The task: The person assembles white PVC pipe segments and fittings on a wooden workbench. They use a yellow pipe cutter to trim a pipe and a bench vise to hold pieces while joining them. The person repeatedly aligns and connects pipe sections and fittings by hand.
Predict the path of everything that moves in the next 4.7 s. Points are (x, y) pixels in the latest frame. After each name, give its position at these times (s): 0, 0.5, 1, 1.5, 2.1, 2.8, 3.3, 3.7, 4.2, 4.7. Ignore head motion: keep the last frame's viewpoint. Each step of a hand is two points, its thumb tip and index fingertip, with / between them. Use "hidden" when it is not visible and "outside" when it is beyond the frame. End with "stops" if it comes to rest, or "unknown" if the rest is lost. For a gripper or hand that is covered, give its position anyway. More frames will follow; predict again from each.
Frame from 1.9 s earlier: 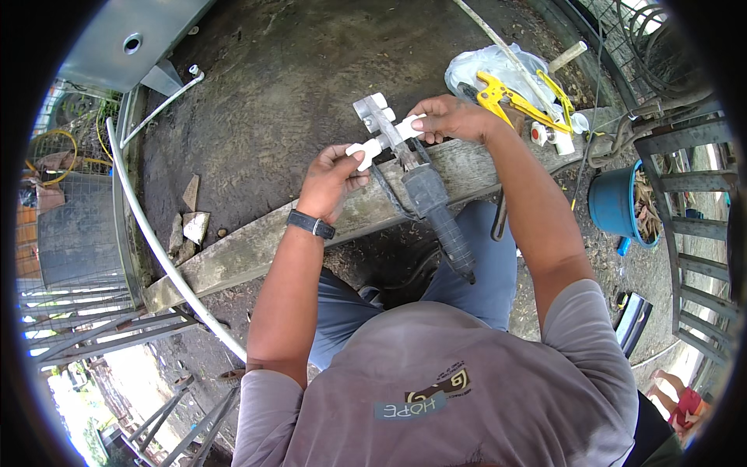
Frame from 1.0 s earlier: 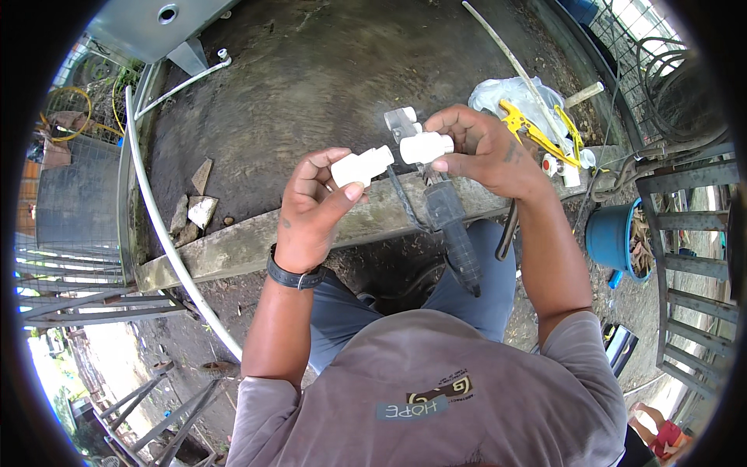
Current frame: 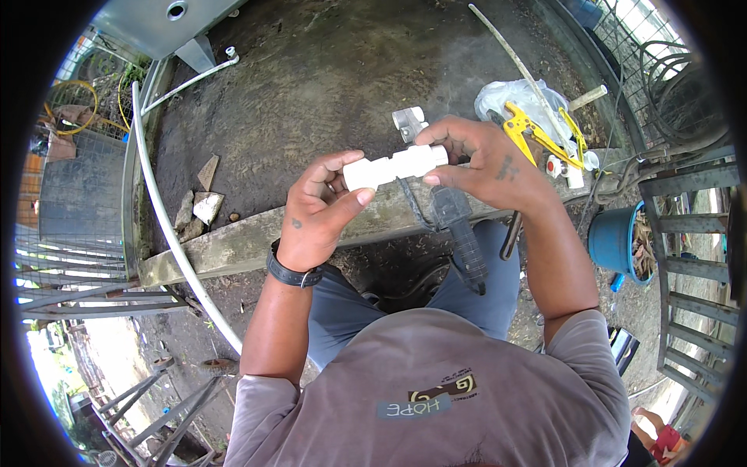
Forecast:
white pipe fitting with short pipe stub: (369, 174) (370, 179) (368, 182) (360, 190) (365, 196) (367, 185) (365, 187) (363, 190) (361, 193) (345, 190)
white threaded pipe adapter: (421, 160) (417, 166) (414, 169) (405, 176) (381, 207) (409, 159) (409, 168) (406, 173) (403, 177) (386, 170)
left hand: (369, 194)/(359, 156) (371, 200)/(361, 160) (370, 204)/(358, 165) (360, 210)/(354, 173) (369, 214)/(376, 175) (369, 210)/(358, 172) (368, 206)/(357, 175) (366, 208)/(357, 181) (366, 210)/(355, 183) (345, 201)/(338, 180)
right hand: (428, 178)/(421, 145) (424, 176)/(417, 156) (417, 174)/(413, 162) (407, 190)/(402, 165) (387, 225)/(372, 189) (411, 172)/(402, 152) (412, 179)/(404, 162) (410, 183)/(402, 168) (406, 188)/(401, 172) (414, 165)/(425, 132)

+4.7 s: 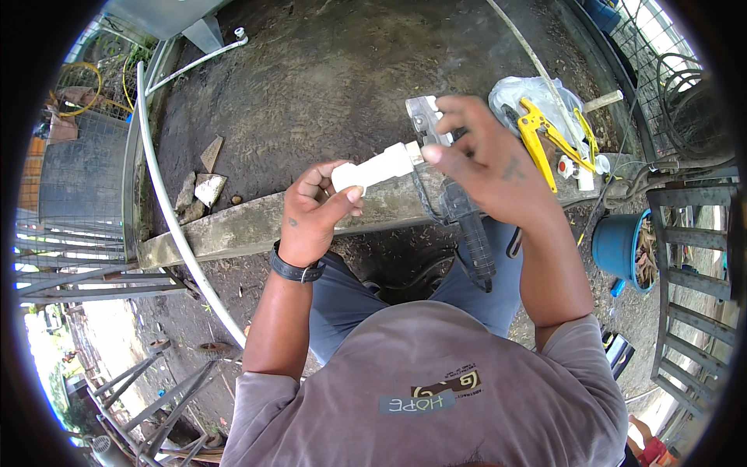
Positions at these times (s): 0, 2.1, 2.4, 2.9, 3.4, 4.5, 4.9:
white pipe fitting with short pipe stub: (355, 176) (363, 197) (360, 196) (361, 205) (369, 201) (375, 191) (369, 193)
white threaded pipe adapter: (399, 159) (409, 183) (404, 182) (403, 188) (415, 184) (420, 178) (414, 179)
left hand: (354, 189)/(347, 166) (355, 193)/(362, 182) (349, 193)/(359, 185) (351, 200)/(361, 194) (365, 197)/(371, 189) (367, 194)/(370, 178) (366, 203)/(365, 180)
right hand: (432, 156)/(443, 122) (416, 206)/(406, 168) (409, 205)/(400, 168) (409, 210)/(399, 174) (422, 205)/(413, 174) (428, 197)/(419, 168) (422, 194)/(413, 164)

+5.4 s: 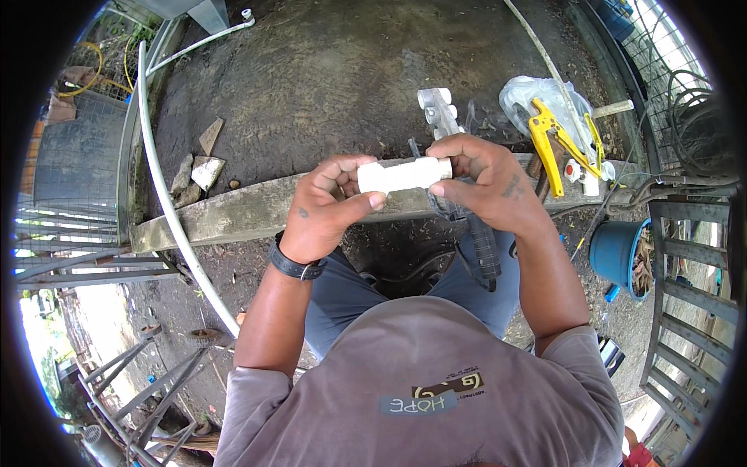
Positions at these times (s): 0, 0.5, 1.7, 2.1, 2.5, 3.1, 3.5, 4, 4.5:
white pipe fitting with short pipe stub: (381, 179) (380, 180) (340, 199) (334, 232) (339, 297) (220, 388) (163, 377) (109, 370) (98, 378)
white threaded pipe adapter: (428, 172) (426, 177) (380, 179) (382, 207) (403, 266) (268, 357) (178, 344) (112, 342) (94, 352)
black pipe welding tool with metal heating plate: (465, 190) (465, 190) (469, 192) (467, 200) (477, 192) (465, 176) outside hidden hidden
left hand: (380, 198)/(374, 164) (378, 198)/(371, 157) (340, 218)/(331, 186) (332, 255)/(321, 218) (337, 332)/(319, 279) (233, 424)/(207, 372) (166, 402)/(152, 362) (113, 393)/(106, 362) (108, 406)/(95, 372)
right hand: (435, 191)/(429, 159) (427, 174)/(420, 163) (480, 221)/(505, 194) (464, 233)/(493, 215) (474, 229)/(495, 212) (451, 221)/(463, 226) (355, 66)/(397, 115) unknown

